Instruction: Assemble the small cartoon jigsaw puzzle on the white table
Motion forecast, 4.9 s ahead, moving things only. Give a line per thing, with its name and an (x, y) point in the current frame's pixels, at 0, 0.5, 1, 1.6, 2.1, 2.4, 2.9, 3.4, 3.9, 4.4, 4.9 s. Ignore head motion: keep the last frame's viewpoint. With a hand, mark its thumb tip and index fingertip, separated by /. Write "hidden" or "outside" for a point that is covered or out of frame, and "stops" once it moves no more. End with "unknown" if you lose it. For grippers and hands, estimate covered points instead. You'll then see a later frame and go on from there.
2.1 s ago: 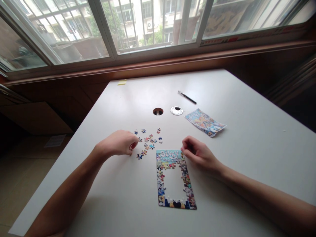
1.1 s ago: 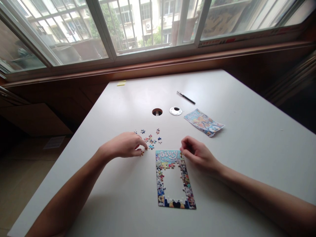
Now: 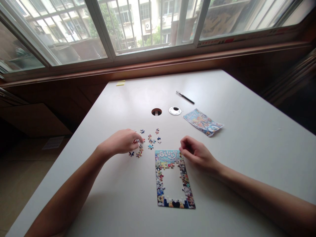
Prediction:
small multicolored jigsaw piece: hidden (134, 145) (134, 145) (134, 145) (134, 145) (134, 145) (135, 144) (150, 147) (178, 164) stops
left hand: (136, 143)/(144, 144) (120, 133)/(124, 134) (122, 138)/(129, 139) (124, 140)/(130, 141) (125, 142)/(130, 145) (134, 144)/(136, 146) (135, 145)/(135, 148) (151, 150)/(151, 153) (178, 166)/(180, 168) (176, 169)/(176, 166) (174, 168)/(177, 166)
right hand: (181, 149)/(184, 150) (181, 148)/(185, 150) (181, 149)/(185, 151) (181, 149)/(185, 151) (181, 150)/(185, 150) (181, 149)/(185, 150) (181, 149)/(185, 150) (181, 150)/(184, 150) (181, 155)/(178, 153) stops

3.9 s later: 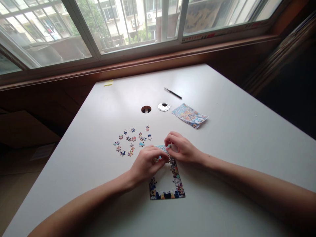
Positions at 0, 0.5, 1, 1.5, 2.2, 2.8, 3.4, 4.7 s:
left hand: (167, 159)/(169, 161) (166, 163)/(166, 159) (165, 162)/(167, 159) (163, 166)/(167, 161) (125, 144)/(123, 148) (116, 150)/(122, 147) (118, 149)/(121, 148) (131, 148)/(131, 145)

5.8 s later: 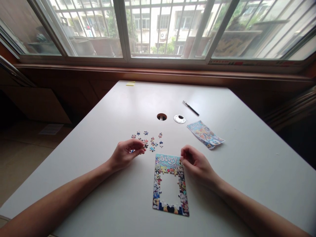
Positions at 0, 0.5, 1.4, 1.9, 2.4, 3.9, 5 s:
small orange patterned jigsaw piece: (144, 149) (142, 149) (144, 149) (144, 151) (146, 153) (161, 173) (166, 175)
left hand: (144, 152)/(143, 146) (142, 149)/(142, 147) (142, 149)/(144, 148) (141, 150)/(145, 149) (143, 152)/(145, 153) (157, 171)/(157, 170) (157, 177)/(165, 179)

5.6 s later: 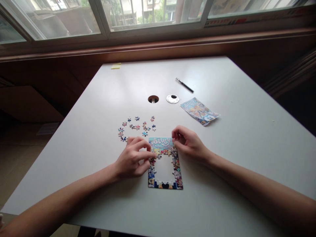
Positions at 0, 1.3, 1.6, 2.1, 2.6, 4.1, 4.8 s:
left hand: (147, 158)/(157, 158) (145, 153)/(150, 156) (152, 157)/(155, 156) (159, 157)/(157, 156) (155, 155)/(155, 158) (160, 152)/(155, 154) (146, 163)/(153, 160)
right hand: (176, 141)/(174, 140) (177, 142)/(173, 141) (169, 153)/(165, 153) (168, 155)/(158, 153) (169, 154)/(160, 155) (168, 155)/(156, 152) (167, 155)/(158, 154)

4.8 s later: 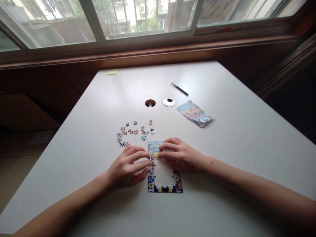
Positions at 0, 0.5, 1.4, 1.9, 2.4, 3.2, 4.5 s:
left hand: (146, 168)/(152, 165) (146, 171)/(152, 169) (148, 175)/(153, 168) (148, 174)/(154, 168) (149, 174)/(155, 167) (149, 170)/(149, 163) (150, 172)/(153, 163)

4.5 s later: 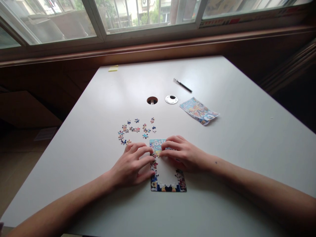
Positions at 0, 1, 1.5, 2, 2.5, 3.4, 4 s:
left hand: (152, 171)/(155, 161) (156, 186)/(155, 161) (156, 189)/(159, 154) (155, 187)/(163, 154) (149, 176)/(155, 169) (134, 186)/(133, 181) (134, 184)/(130, 179)
right hand: (169, 158)/(160, 156) (171, 155)/(164, 153) (179, 149)/(173, 147) (177, 161)/(166, 155) (188, 151)/(191, 156) (191, 150)/(205, 157) (189, 150)/(204, 158)

